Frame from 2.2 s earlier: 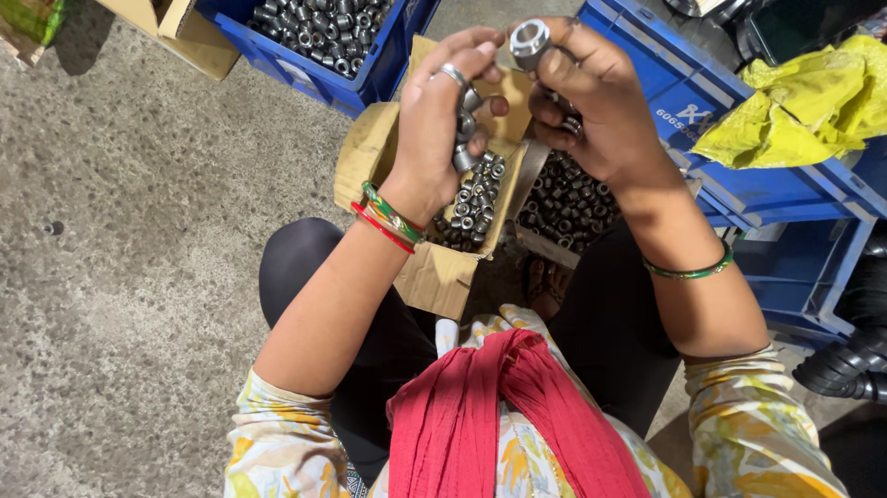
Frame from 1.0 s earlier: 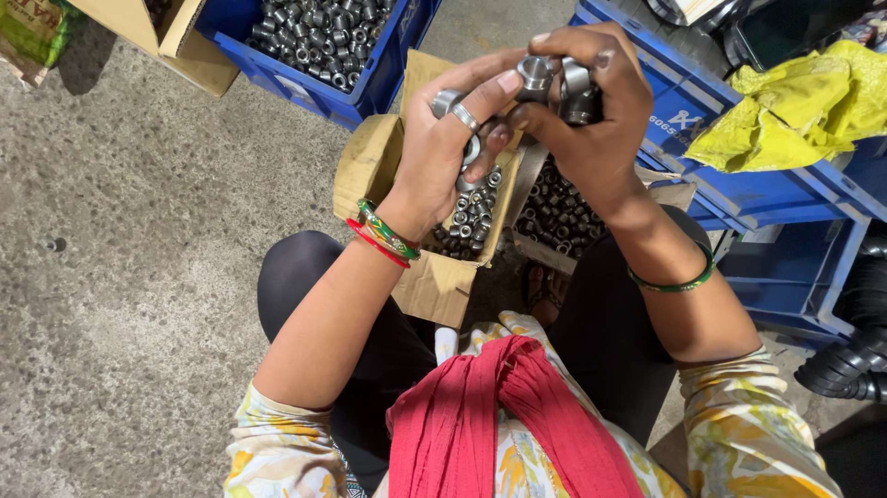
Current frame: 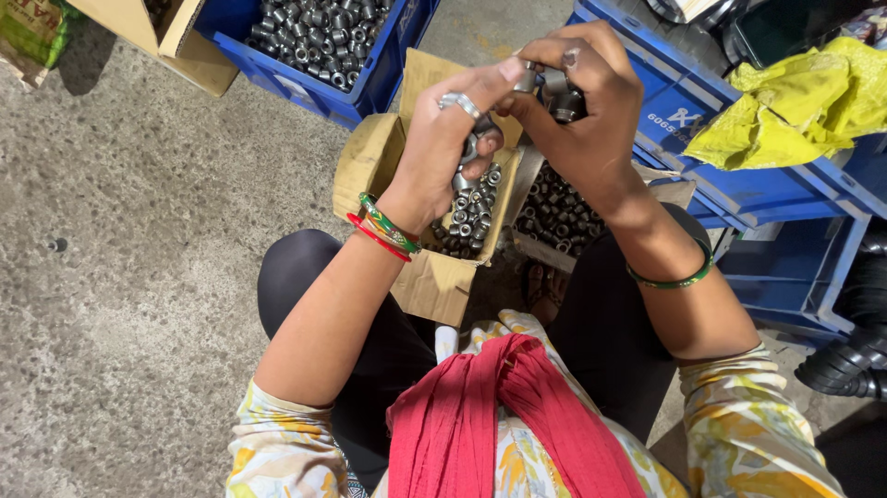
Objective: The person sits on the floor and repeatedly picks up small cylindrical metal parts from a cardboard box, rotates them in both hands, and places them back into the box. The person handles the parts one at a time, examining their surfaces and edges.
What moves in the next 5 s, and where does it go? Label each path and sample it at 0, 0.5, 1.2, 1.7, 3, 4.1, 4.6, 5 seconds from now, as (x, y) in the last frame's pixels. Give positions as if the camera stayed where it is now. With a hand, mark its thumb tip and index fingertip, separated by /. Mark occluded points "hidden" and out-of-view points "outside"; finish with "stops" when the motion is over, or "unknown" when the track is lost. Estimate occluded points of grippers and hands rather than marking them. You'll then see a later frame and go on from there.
small cylindrical steel part: (525, 77) (523, 72) (521, 64) (520, 63) (553, 67) hidden hidden hidden
small cylindrical steel part: hidden hidden hidden hidden (475, 72) (520, 61) (519, 69) (527, 71)
handful of cylindrical steel parts: (470, 142) (472, 144) (469, 142) (452, 116) (464, 125) (452, 149) (452, 112) (451, 123)
handful of cylindrical steel parts: (563, 95) (565, 95) (561, 87) (565, 86) (551, 118) (562, 80) (561, 91) (569, 90)
left hand: (504, 73)/(520, 87) (490, 61)/(491, 111) (485, 55)/(490, 102) (508, 77)/(514, 81) (456, 57)/(470, 47) (486, 61)/(512, 58) (509, 83)/(516, 72) (505, 81)/(519, 64)
right hand: (498, 92)/(526, 60) (502, 89)/(530, 62) (501, 86)/(530, 57) (507, 91)/(537, 59) (526, 75)/(520, 43) (515, 79)/(521, 47) (510, 85)/(531, 50) (522, 92)/(538, 55)

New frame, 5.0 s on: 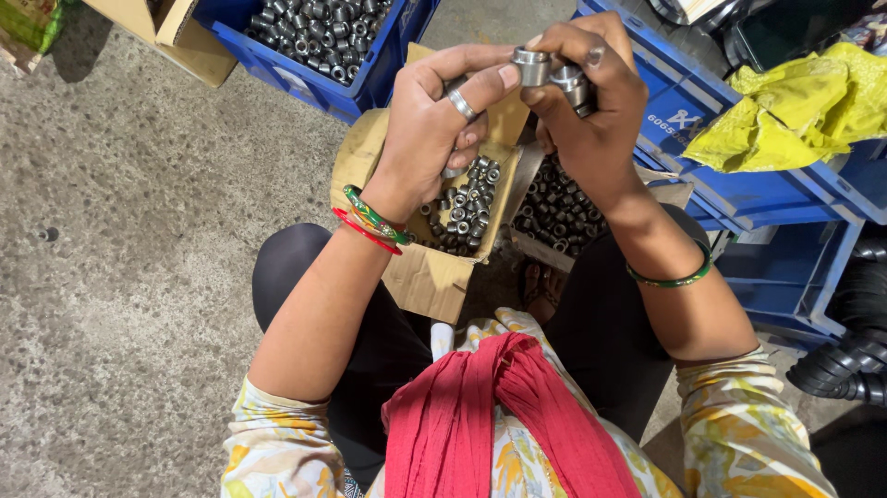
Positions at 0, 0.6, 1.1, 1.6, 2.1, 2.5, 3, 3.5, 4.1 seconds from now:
small cylindrical steel part: (531, 66) (538, 78) (534, 77) (533, 75) (527, 73) (529, 68) (529, 70) (518, 58) (557, 48)
handful of cylindrical steel parts: (453, 118) (464, 147) (466, 149) (466, 148) (463, 108) (458, 114) (460, 127) (463, 138) (465, 136)
handful of cylindrical steel parts: (572, 87) (573, 96) (567, 99) (568, 97) (561, 97) (563, 90) (564, 92) (557, 90) (577, 111)
left hand: (509, 76)/(523, 60) (504, 67)/(511, 100) (509, 68)/(531, 79) (509, 68)/(529, 85) (520, 81)/(522, 77) (509, 75)/(521, 72) (514, 73)/(526, 75) (484, 52)/(491, 90) (470, 53)/(491, 75)
right hand: (525, 88)/(542, 51) (516, 91)/(548, 60) (512, 83)/(543, 53) (519, 78)/(547, 53) (518, 80)/(538, 56) (519, 79)/(539, 50) (515, 80)/(540, 50) (506, 86)/(526, 29) (561, 54)/(532, 56)

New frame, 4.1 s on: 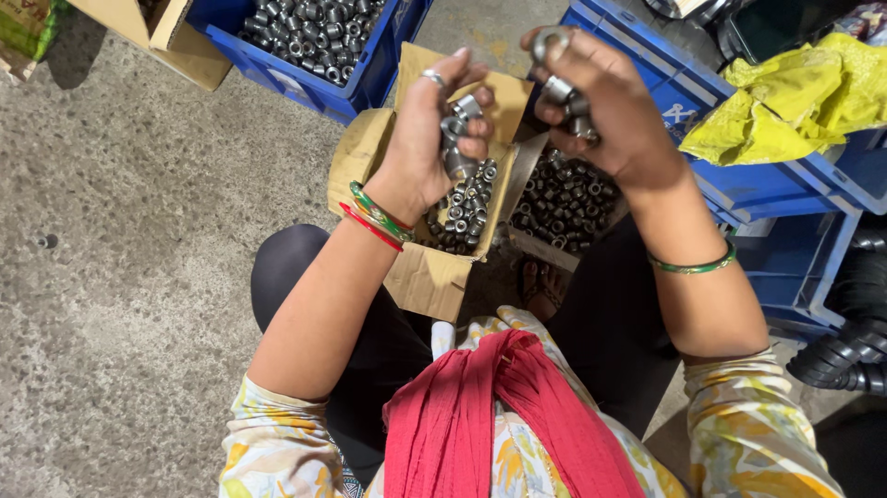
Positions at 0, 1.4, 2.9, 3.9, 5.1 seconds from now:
small cylindrical steel part: hidden (410, 68) (521, 77) (516, 78) (513, 78)
handful of cylindrical steel parts: (460, 134) (432, 118) (452, 170) (453, 168) (465, 163)
left hand: (464, 51)/(485, 73) (380, 38)/(421, 37) (503, 79)/(513, 72) (501, 75)/(496, 42) (501, 72)/(496, 53)

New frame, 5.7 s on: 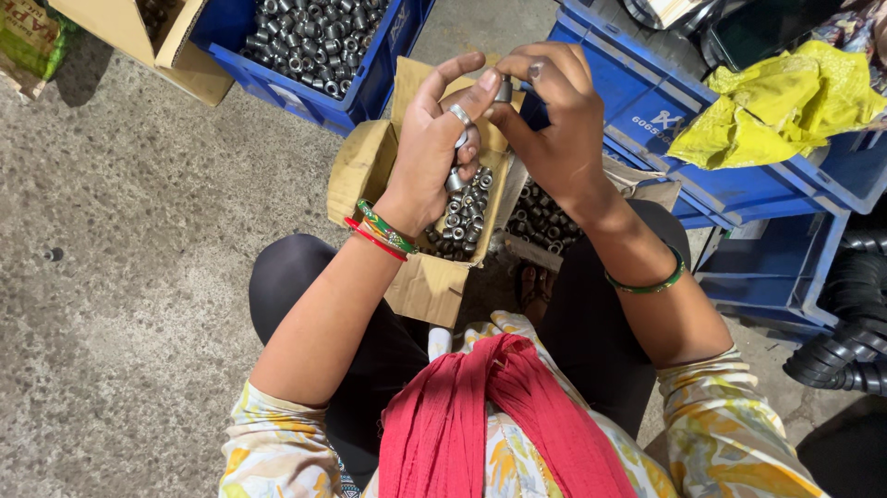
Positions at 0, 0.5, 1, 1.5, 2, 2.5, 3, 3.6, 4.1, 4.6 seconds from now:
small cylindrical steel part: (502, 89) (534, 95) (528, 116) (538, 111) (550, 105) (556, 107) (544, 124) (551, 121) (556, 114) (547, 115)
small cylindrical steel part: hidden (452, 133) (473, 119) (507, 85) (513, 83) (520, 88) (504, 101) (510, 92) (521, 91) (512, 90)
left hand: (486, 81)/(484, 62) (425, 57)/(457, 74) (453, 62)/(483, 71) (494, 94)/(501, 52) (489, 81)/(505, 79) (496, 88)/(503, 78) (523, 106)/(500, 78) (508, 97)/(502, 74) (499, 89)/(511, 62) (496, 91)/(494, 59)
right hand: (489, 104)/(505, 70) (527, 86)/(514, 72) (489, 115)/(478, 88) (524, 74)/(520, 62) (497, 105)/(510, 67) (498, 97)/(520, 71) (499, 104)/(513, 79) (496, 100)/(518, 78) (499, 100)/(524, 72) (495, 99)/(516, 76)

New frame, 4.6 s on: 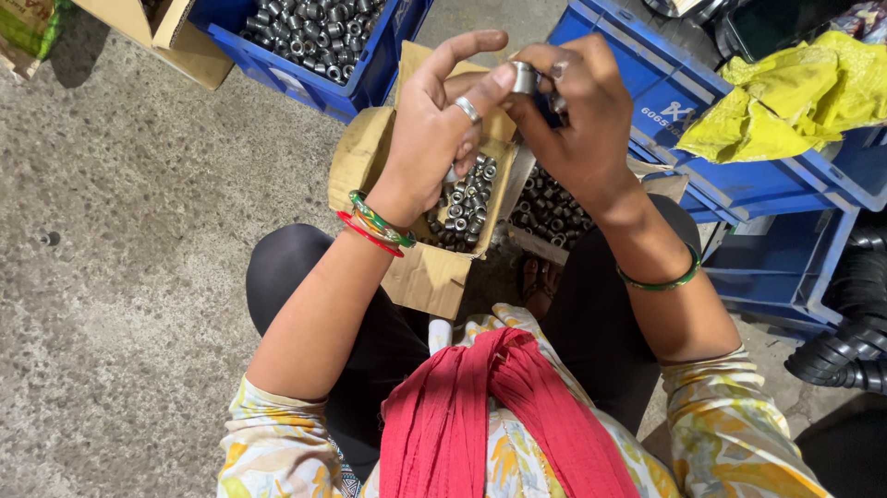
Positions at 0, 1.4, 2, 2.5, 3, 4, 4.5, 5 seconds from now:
small cylindrical steel part: (450, 173) (451, 172) (441, 134) (448, 133) (510, 82) (514, 75) (510, 79) (508, 84)
pair of cylindrical steel parts: hidden hidden (505, 124) (497, 133) (552, 95) (552, 96) (543, 101) (535, 98)
left hand: (507, 78)/(504, 45) (479, 59)/(504, 45) (343, 39)/(399, 33) (349, 36)/(399, 9) (492, 79)/(482, 54) (488, 73)/(505, 56) (496, 79)/(492, 35) (493, 82)/(471, 22)
right hand: (504, 86)/(527, 62) (510, 82)/(524, 65) (467, 132)/(466, 115) (448, 147)/(452, 112) (504, 97)/(521, 60) (503, 91)/(514, 61) (501, 91)/(509, 62) (494, 92)/(502, 63)

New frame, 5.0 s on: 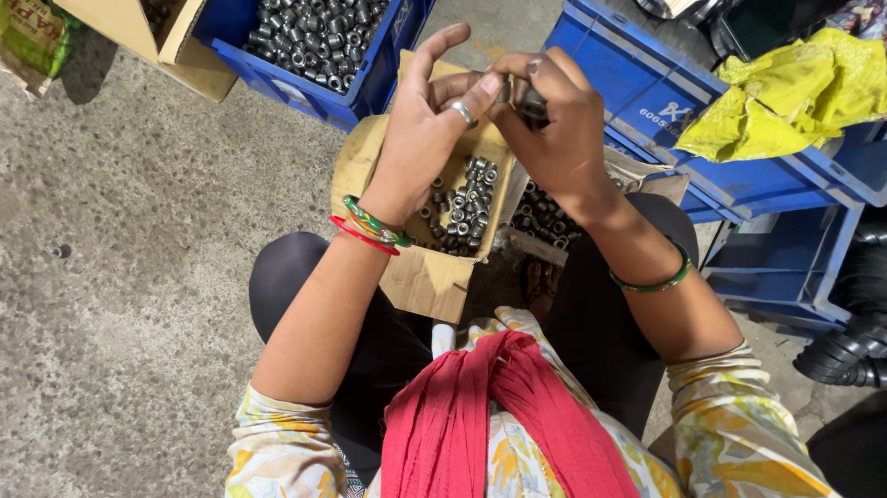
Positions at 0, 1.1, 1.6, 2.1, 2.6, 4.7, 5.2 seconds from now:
small cylindrical steel part: (504, 89) (487, 109) hidden hidden hidden hidden hidden
pair of cylindrical steel parts: (531, 102) (497, 144) hidden hidden hidden hidden hidden
left hand: (489, 87)/(466, 30) (351, 18)/outside (244, 12)/(273, 5) (277, 20)/(304, 62) (313, 38)/(354, 48) unknown
right hand: (491, 97)/(497, 68) (484, 112)/(481, 111) unknown

